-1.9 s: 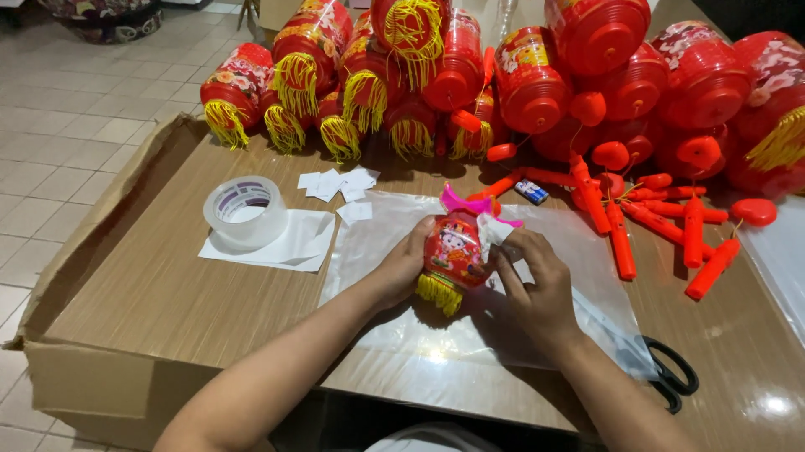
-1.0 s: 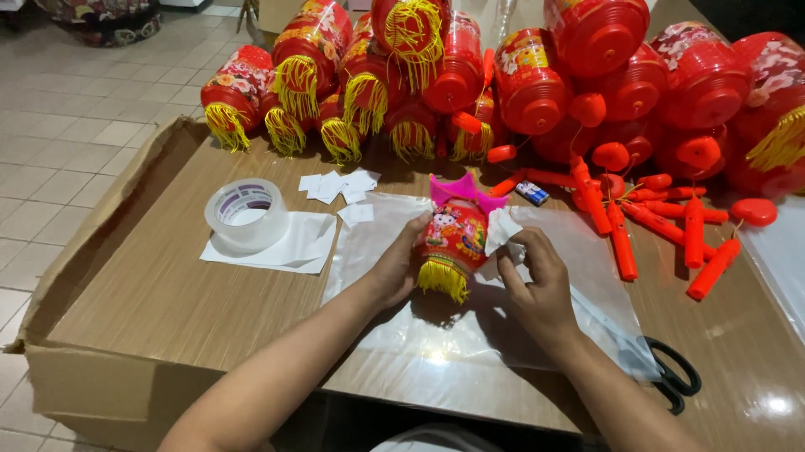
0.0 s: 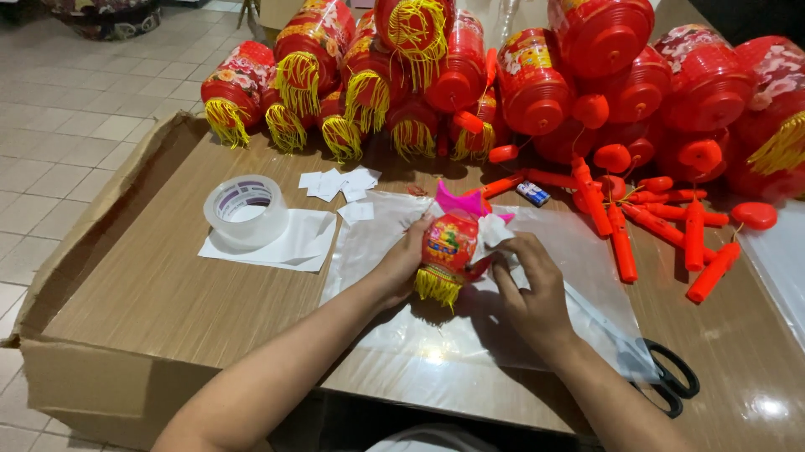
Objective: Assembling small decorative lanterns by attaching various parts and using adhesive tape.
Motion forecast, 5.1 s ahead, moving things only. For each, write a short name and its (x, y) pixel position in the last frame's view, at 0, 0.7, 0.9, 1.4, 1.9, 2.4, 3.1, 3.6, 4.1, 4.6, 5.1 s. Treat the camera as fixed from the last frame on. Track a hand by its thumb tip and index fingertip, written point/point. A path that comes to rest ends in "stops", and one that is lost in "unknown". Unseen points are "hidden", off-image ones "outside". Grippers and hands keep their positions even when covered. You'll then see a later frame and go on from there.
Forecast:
small red lantern with pink crown and handle: (453, 246) (457, 250) (456, 248) (437, 223) (459, 238) (448, 239) (440, 228) (462, 257) (436, 223) (465, 254) (445, 228)
crumpled white tissue: (492, 235) (497, 233) (495, 235) (485, 272) (507, 225) (478, 250) (459, 265) (503, 233) (467, 253) (504, 238) (481, 264)
left hand: (434, 211)/(458, 234) (435, 216)/(460, 235) (436, 213)/(459, 229) (399, 195)/(437, 212) (429, 213)/(447, 215) (430, 203)/(451, 220) (412, 203)/(439, 217) (449, 214)/(454, 225) (405, 195)/(434, 209) (445, 222)/(444, 216) (420, 199)/(434, 204)
right hand: (497, 260)/(492, 252) (500, 255)/(500, 245) (502, 257)/(496, 245) (477, 274)/(472, 257) (503, 255)/(504, 241) (482, 272)/(477, 257) (472, 288)/(469, 260) (504, 256)/(495, 246) (475, 279)/(466, 266) (502, 238)/(503, 223) (489, 259)/(489, 240)

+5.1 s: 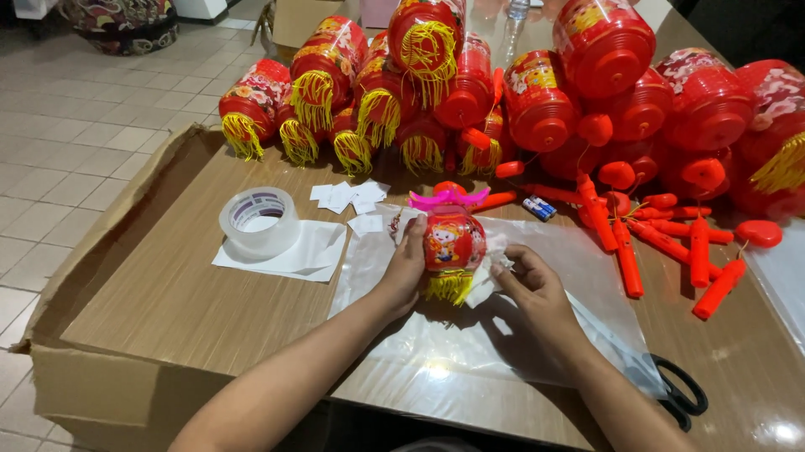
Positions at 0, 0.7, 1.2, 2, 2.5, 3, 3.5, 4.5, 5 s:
small red lantern with pink crown and handle: (452, 241) (454, 245) (453, 245) (466, 258) (458, 251) (474, 269) (484, 262) (427, 209) (407, 196)
crumpled white tissue: (487, 276) (490, 268) (490, 274) (507, 262) (492, 277) (515, 277) (531, 266) (556, 248) (557, 224)
left hand: (427, 212)/(441, 217) (436, 215)/(443, 218) (430, 212)/(445, 220) (453, 228)/(458, 235) (465, 248)/(445, 229) (461, 255)/(464, 241) (461, 247)/(459, 233) (406, 203)/(411, 199) (373, 193)/(397, 186)
right hand: (494, 272)/(494, 253) (491, 271)/(494, 251) (488, 272)/(491, 254) (501, 261)/(505, 245) (499, 262)/(491, 257) (505, 249)/(495, 253) (502, 254)/(500, 241) (563, 222)/(549, 238) (557, 199)/(562, 204)

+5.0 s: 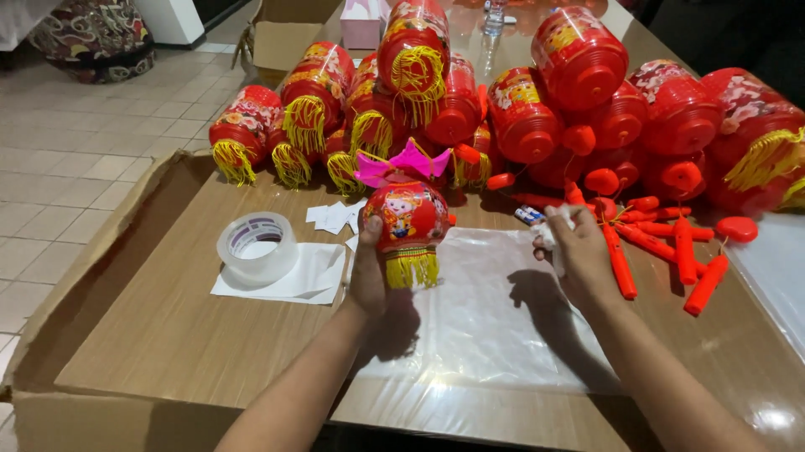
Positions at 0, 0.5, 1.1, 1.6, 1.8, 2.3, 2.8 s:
small red lantern with pink crown and handle: (406, 216) (416, 236) (456, 282) (435, 292) (432, 293) (474, 254) (614, 269)
crumpled white tissue: (551, 234) (521, 217) (480, 196) stops
left hand: (374, 215)/(396, 206) (396, 246)/(396, 209) (437, 302)/(448, 232) (387, 235)/(439, 225) (395, 233)/(433, 219) (460, 260)/(456, 240) (474, 285)/(464, 258)
right hand: (547, 209)/(552, 213) (461, 201)/(467, 184) (489, 290)/(484, 237) (473, 300)/(466, 263) (479, 288)/(472, 268) (501, 246)/(492, 239) (661, 286)/(625, 252)

